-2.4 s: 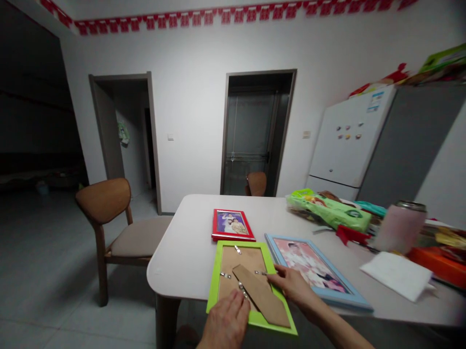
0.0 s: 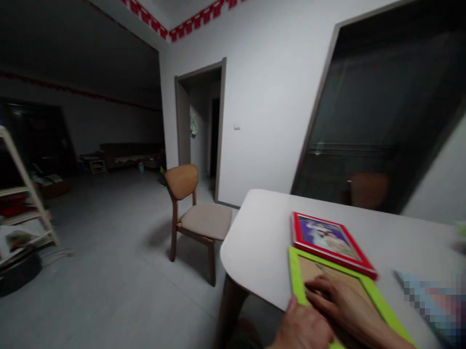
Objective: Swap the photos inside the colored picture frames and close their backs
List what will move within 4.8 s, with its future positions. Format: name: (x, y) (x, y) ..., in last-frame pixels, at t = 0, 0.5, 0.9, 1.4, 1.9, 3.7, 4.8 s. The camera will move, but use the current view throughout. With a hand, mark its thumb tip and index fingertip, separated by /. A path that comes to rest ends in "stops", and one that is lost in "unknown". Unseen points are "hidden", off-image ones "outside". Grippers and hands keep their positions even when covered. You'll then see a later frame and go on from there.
green picture frame: hidden (353, 319) (360, 318) (372, 321) outside hidden (389, 331)
brown backing board of the green frame: (339, 296) (359, 318) (368, 318) (398, 325) (357, 287) (322, 283) (322, 283)
photo of a woman in a yellow dress: hidden hidden hidden hidden (397, 329) (303, 286) (306, 287)
right hand: (311, 294)/(307, 296) (330, 268)/(324, 273) (339, 273)/(335, 265) (375, 323)/(359, 298) (395, 307)/(381, 284) unknown

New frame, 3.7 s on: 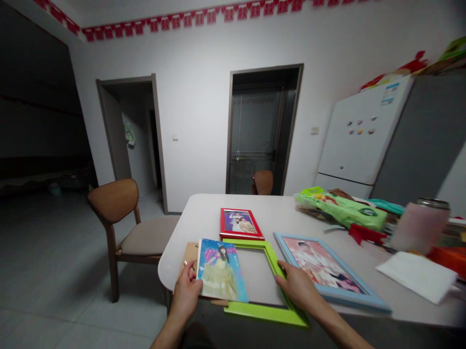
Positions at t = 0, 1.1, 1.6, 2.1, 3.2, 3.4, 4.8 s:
brown backing board of the green frame: (192, 262) (192, 262) (192, 262) (192, 262) (202, 271) (201, 267) (257, 274)
photo of a woman in a yellow dress: (221, 270) (223, 271) (230, 246) (261, 274) (256, 274) (257, 277) hidden
left hand: (200, 279)/(196, 260) (218, 294)/(218, 269) (227, 256)/(230, 247) (238, 284)/(230, 263) (189, 302)/(192, 272) (188, 294)/(194, 272) (253, 324)/(247, 291)

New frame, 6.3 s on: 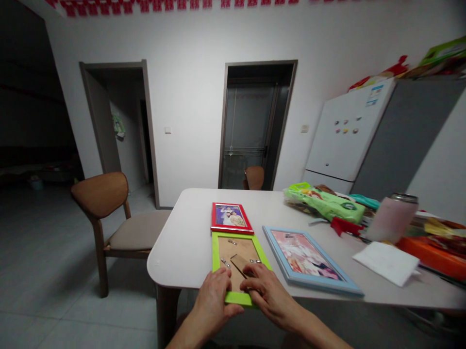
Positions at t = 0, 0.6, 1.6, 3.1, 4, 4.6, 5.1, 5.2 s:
green picture frame: (242, 267) (242, 267) (242, 273) (309, 252) stops
red picture frame: (231, 216) (231, 216) (231, 216) (231, 216) (233, 224) (228, 237) (232, 253) (235, 259)
purple photo of a couple: (231, 215) (231, 215) (231, 215) (231, 215) (233, 223) (227, 231) hidden hidden
left hand: (240, 315)/(234, 289) (239, 316)/(235, 282) (238, 329)/(233, 282) (297, 272)/(295, 258) (231, 252)/(227, 233) (237, 248)/(240, 232) (227, 256)/(208, 235) (228, 268)/(207, 242)
right hand: (252, 289)/(241, 291) (233, 265)/(227, 267) (230, 241)/(232, 243) (333, 253)/(328, 246) (247, 245)/(241, 237) (246, 255)/(243, 236) (240, 305)/(231, 258) (254, 313)/(235, 269)

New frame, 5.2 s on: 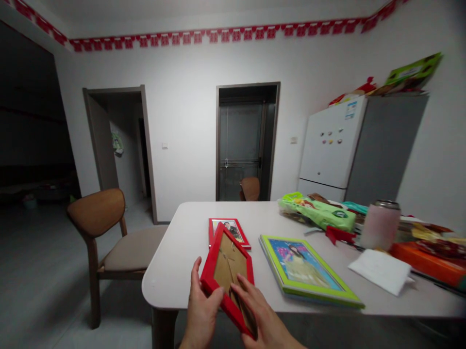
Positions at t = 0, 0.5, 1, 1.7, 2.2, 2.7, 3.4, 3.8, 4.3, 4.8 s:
red picture frame: (229, 274) (235, 286) (240, 287) (236, 287) (237, 287) (239, 290) (237, 287) (240, 299) (241, 290) (240, 283)
brown backing board of the red frame: (233, 274) (233, 281) (235, 284) (229, 282) (229, 283) (233, 287) (230, 283) (217, 268) (181, 279) (173, 279)
purple photo of a couple: hidden hidden hidden hidden hidden hidden hidden (244, 312) (244, 312) (237, 278)
left hand: (221, 284)/(201, 258) (221, 326)/(209, 288) (228, 329)/(216, 284) (232, 337)/(224, 291) (233, 340)/(227, 290) (234, 340)/(225, 293) (231, 337)/(221, 286) (210, 281)/(208, 262) (168, 283)/(171, 268) (205, 287)/(203, 265)
right hand: (250, 333)/(230, 285) (273, 340)/(241, 303) (257, 299)/(244, 283) (243, 306)/(235, 300) (226, 283)/(221, 283) (230, 261)/(230, 261) (247, 298)/(240, 281) (234, 279)/(228, 267) (257, 285)/(254, 273) (259, 274)/(259, 256)

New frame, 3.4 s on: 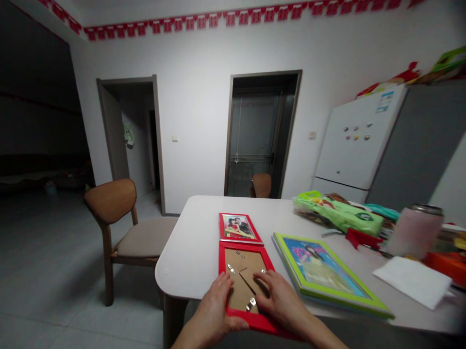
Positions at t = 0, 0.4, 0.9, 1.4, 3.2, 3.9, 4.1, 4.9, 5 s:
red picture frame: (253, 284) (257, 296) (254, 287) (255, 280) (255, 285) stops
brown backing board of the red frame: (251, 280) (241, 265) (197, 271) (193, 272) stops
purple photo of a couple: hidden (260, 309) (260, 309) (253, 274) (217, 270) (261, 280) (255, 278) stops
left hand: (246, 333)/(234, 281) (224, 275)/(222, 256) (181, 273)/(183, 259) (219, 280)/(217, 259) (218, 299)/(218, 271) (231, 277)/(224, 260) (239, 304)/(235, 278) (244, 311)/(242, 291) (241, 315)/(239, 287)
right hand: (262, 295)/(254, 277) (250, 276)/(243, 262) (272, 283)/(268, 270) (276, 272)/(275, 253) (231, 271)/(223, 263) (272, 267)/(261, 254) (268, 264)/(258, 256) (260, 264)/(264, 262) (260, 264)/(264, 260)

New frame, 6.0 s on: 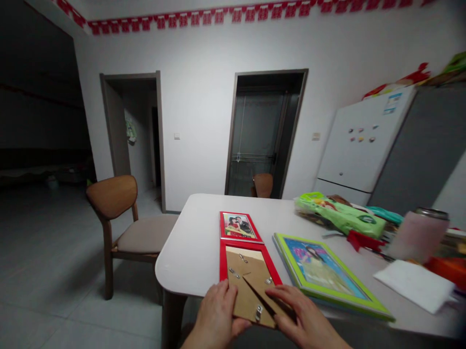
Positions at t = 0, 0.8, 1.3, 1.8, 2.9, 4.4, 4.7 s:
red picture frame: (253, 284) (254, 277) (255, 279) (253, 276) (251, 284) (320, 251) (339, 260)
brown backing board of the red frame: (252, 286) (256, 274) (255, 277) (257, 273) (248, 281) hidden hidden
purple photo of a couple: (248, 252) hidden hidden hidden hidden (313, 248) (333, 258)
left hand: (243, 327)/(237, 288) (253, 321)/(246, 291) (252, 325)/(244, 286) (249, 319)/(243, 285) (245, 332)/(238, 289) (300, 254)/(278, 235) (313, 279)/(309, 263)
right hand: (278, 315)/(262, 292) (263, 277)/(259, 269) (265, 273)/(265, 277) (259, 308)/(249, 301) (237, 263)/(233, 260) (329, 256)/(318, 247) (354, 260)/(343, 252)

